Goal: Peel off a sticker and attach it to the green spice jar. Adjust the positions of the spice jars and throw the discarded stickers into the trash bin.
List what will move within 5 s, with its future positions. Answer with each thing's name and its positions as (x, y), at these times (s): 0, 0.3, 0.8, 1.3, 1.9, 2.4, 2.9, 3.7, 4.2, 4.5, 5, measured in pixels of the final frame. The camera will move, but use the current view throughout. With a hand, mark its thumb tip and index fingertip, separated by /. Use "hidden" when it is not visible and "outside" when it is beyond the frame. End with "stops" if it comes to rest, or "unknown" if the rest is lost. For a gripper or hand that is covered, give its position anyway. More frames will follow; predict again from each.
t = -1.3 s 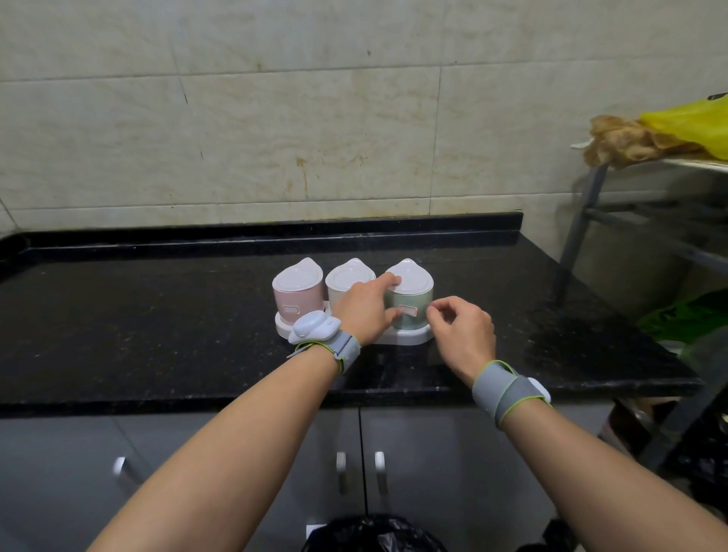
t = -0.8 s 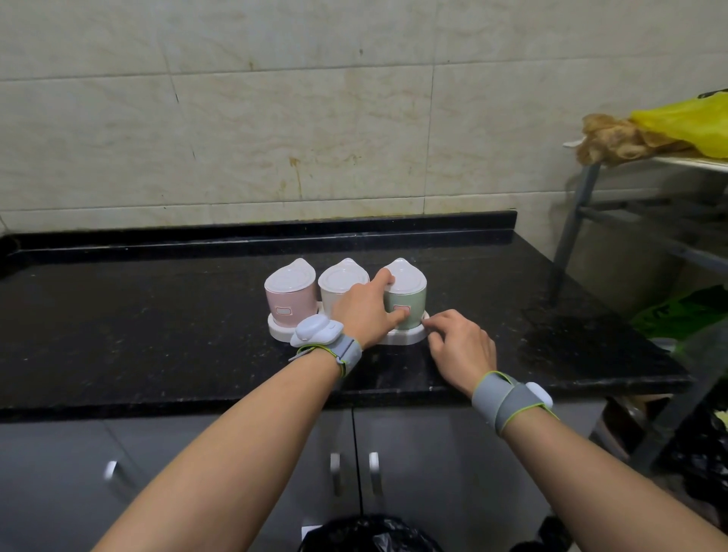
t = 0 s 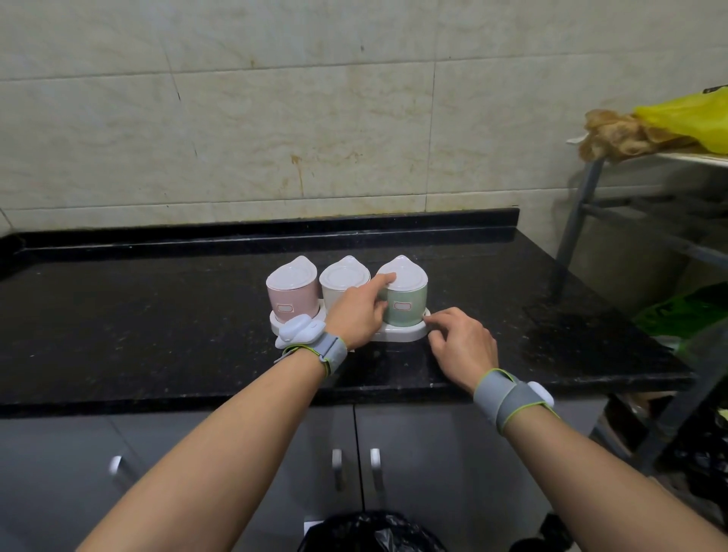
left hand: (383, 301)/(392, 273) (360, 309)/(362, 291) (293, 328)/(289, 332) (280, 339)/(281, 328) (278, 340)/(282, 325) (268, 343)/(284, 329) (266, 344)/(282, 325) (264, 346)/(284, 325) (267, 347)/(289, 329) (282, 341)/(296, 318) (294, 342)/(298, 325)
right hand: (434, 329)/(423, 319) (423, 313)/(431, 300) (355, 300)/(357, 275) (342, 299)/(349, 283) (342, 307)/(351, 285) (341, 288)/(326, 275) (317, 306)/(303, 285) (298, 313)/(305, 288) (311, 308)/(305, 285) (358, 283)/(342, 263) (409, 293)/(417, 274)

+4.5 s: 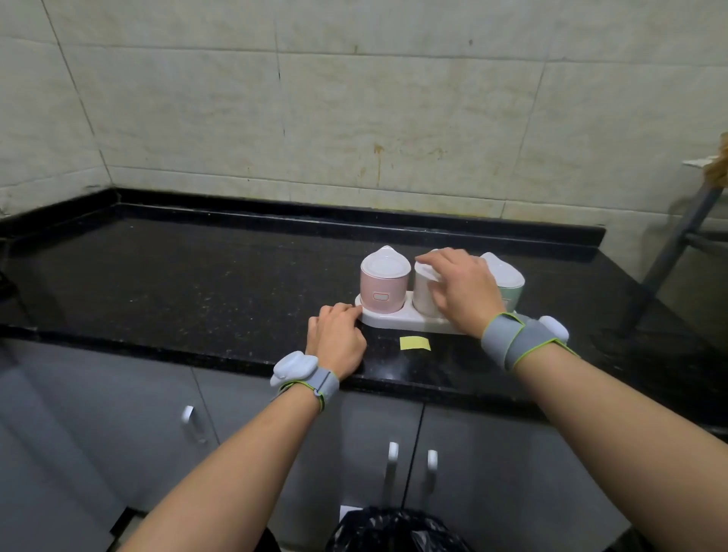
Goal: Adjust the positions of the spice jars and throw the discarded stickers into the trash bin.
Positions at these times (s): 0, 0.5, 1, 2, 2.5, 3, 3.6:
green spice jar: (506, 282) (480, 292) stops
yellow sticker backing paper: (415, 343) (415, 343) (415, 343) (415, 343) (394, 343) (410, 393) (408, 548)
left hand: (347, 329)/(360, 308) (359, 332)/(362, 316) (357, 333)/(360, 310) (352, 331)/(354, 316) (353, 329)/(353, 319) (359, 340)/(358, 330) (359, 341)/(357, 332)
right hand: (433, 284)/(418, 261) (482, 301)/(491, 283) (482, 303)/(489, 285) (432, 308)/(434, 308) (394, 347)/(398, 345) (413, 389)/(410, 384) (413, 545)/(407, 534)

